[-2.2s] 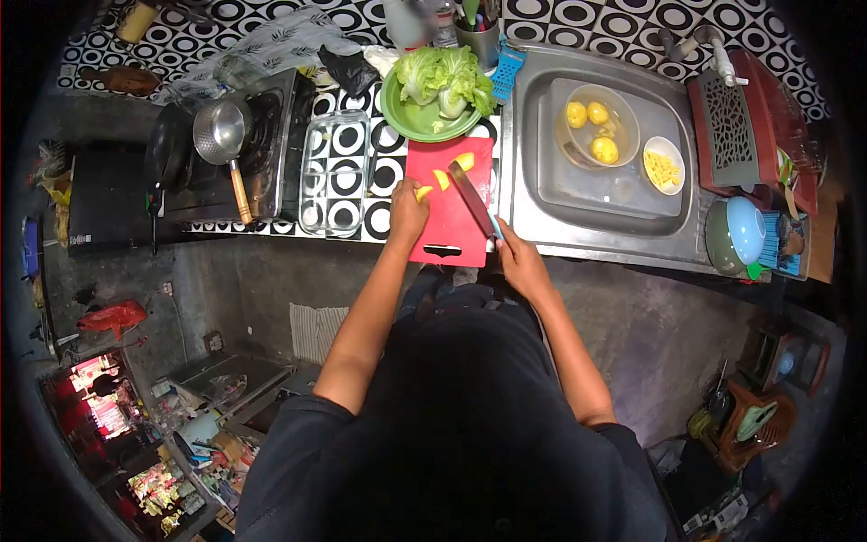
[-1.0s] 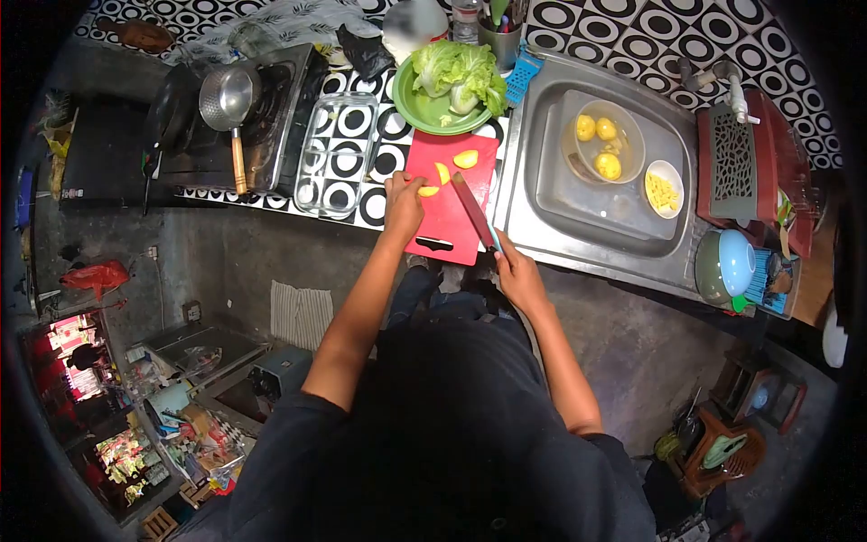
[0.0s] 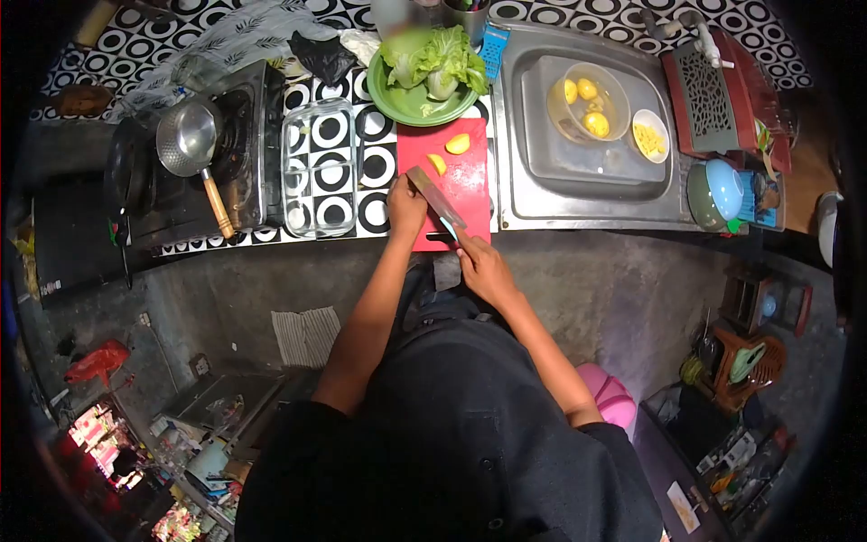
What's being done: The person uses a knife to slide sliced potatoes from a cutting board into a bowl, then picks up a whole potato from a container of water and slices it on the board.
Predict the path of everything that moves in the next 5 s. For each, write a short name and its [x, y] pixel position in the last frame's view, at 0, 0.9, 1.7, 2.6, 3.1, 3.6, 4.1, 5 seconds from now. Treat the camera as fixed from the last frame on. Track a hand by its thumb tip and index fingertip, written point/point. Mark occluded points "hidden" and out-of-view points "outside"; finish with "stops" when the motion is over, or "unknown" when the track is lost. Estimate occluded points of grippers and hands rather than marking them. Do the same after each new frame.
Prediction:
kitchen knife with light blue handle: [440, 206] [435, 209] [433, 206] [430, 197] [425, 187] [419, 180] [450, 184] [468, 187]
right hand: [462, 253]/[457, 224] [448, 254]/[449, 227] [447, 252]/[449, 223] [444, 240]/[446, 214] [437, 225]/[441, 201] [434, 216]/[437, 188] [471, 223]/[469, 198] [488, 225]/[482, 204]

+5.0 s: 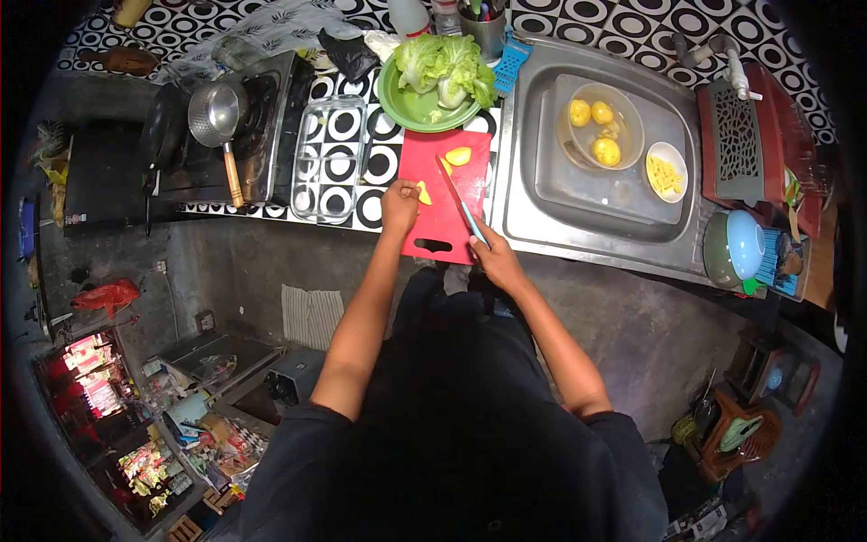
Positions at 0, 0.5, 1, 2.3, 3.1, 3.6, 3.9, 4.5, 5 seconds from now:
kitchen knife with light blue handle: [458, 198] [460, 197] [456, 202] [438, 196] [422, 198] [420, 201] [421, 201] [427, 196] [432, 196]
left hand: [419, 188]/[417, 190] [426, 197]/[414, 187] [432, 203]/[425, 189] [425, 188]/[419, 180] [421, 185]/[421, 183] [418, 184]/[421, 183] [420, 182]/[423, 181] stops
right hand: [470, 239]/[472, 217] [475, 235]/[475, 211] [469, 242]/[470, 217] [450, 235]/[444, 221] [431, 239]/[433, 213] [429, 243]/[433, 218] [431, 243]/[435, 217] [434, 240]/[439, 217] [442, 241]/[445, 226]

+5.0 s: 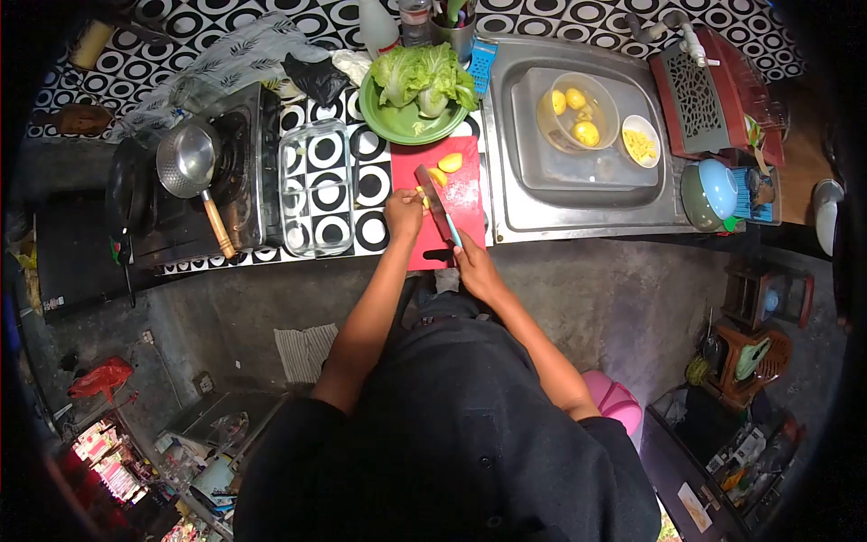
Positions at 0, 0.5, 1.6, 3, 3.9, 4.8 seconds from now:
right hand: [457, 247]/[454, 233] [453, 247]/[456, 244] [444, 251]/[447, 246] [438, 249]/[445, 237] [437, 242]/[444, 239] [437, 238]/[445, 233]

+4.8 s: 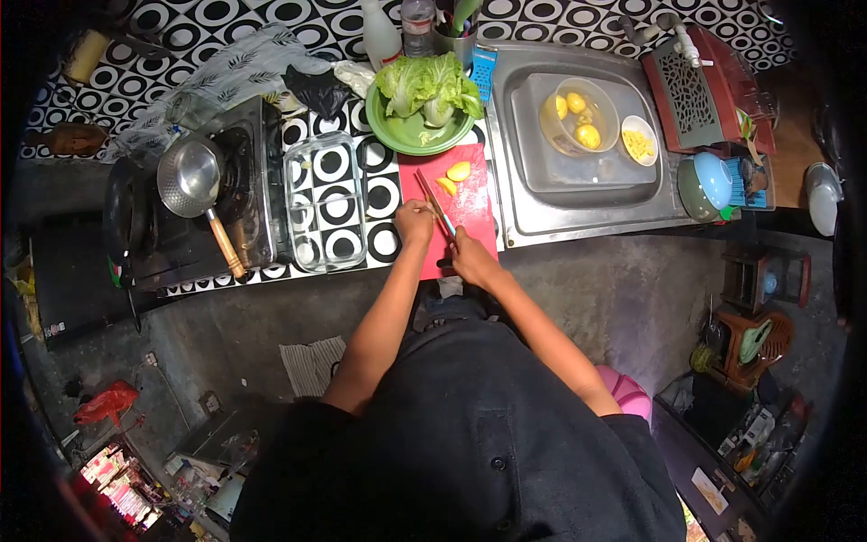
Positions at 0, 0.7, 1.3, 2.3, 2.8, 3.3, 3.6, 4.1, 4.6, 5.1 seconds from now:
kitchen knife with light blue handle: [438, 207] [435, 210] [435, 208] [439, 214] [446, 219] [445, 212] [446, 204] [471, 219] [507, 208] [505, 209]
left hand: [429, 204]/[430, 205] [426, 206]/[426, 206] [427, 204]/[427, 204] [428, 202]/[426, 205] [422, 203]/[418, 206] [420, 213]/[412, 210] [423, 222]/[414, 209] [433, 223]/[419, 200] [455, 196]/[445, 175] [466, 198]/[455, 184]
right hand: [451, 246]/[457, 241] [450, 251]/[456, 246] [451, 247]/[458, 241] [454, 250]/[458, 244] [468, 254]/[473, 248] [466, 243]/[469, 236] [469, 236]/[473, 228] [493, 254]/[492, 241] [522, 249]/[524, 235] [523, 245]/[524, 230]

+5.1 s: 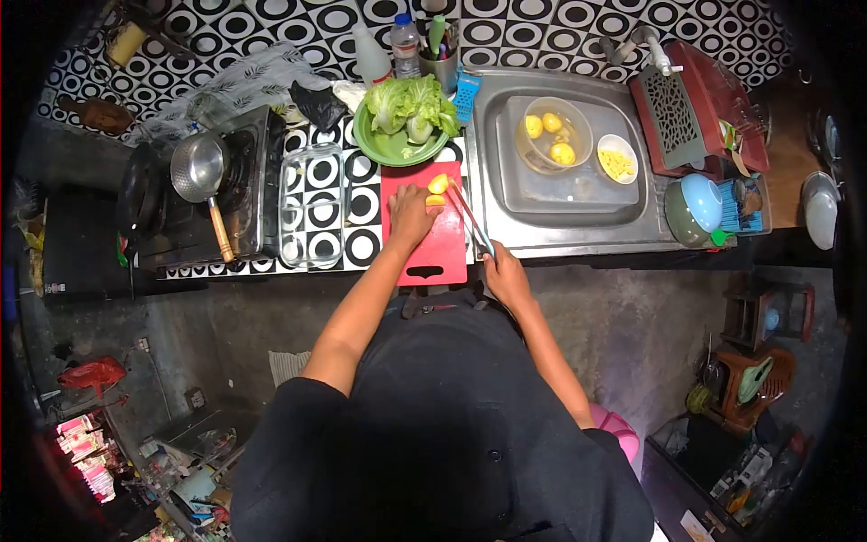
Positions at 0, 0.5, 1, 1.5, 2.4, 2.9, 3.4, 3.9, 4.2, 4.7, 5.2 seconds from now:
kitchen knife with light blue handle: [471, 220] [479, 219] [457, 234] [454, 201] [457, 225] [446, 229] [444, 241] [450, 236] [457, 230] [456, 231] [451, 243]
yellow potato wedge: [435, 201] [448, 208] [409, 251] [416, 240] [429, 221] [429, 226] stops
left hand: [438, 209]/[428, 196] [449, 217]/[442, 201] [414, 255]/[405, 246] [421, 245]/[409, 234] [432, 224]/[423, 219] stops
right hand: [487, 255]/[491, 242] [497, 257]/[497, 243] [490, 257]/[484, 243] [483, 223]/[475, 215] [481, 256]/[475, 245] [468, 263]/[461, 253] [460, 271]/[456, 255] [467, 268]/[461, 253] [477, 263]/[467, 257] [477, 266]/[471, 257] [469, 273]/[464, 256]

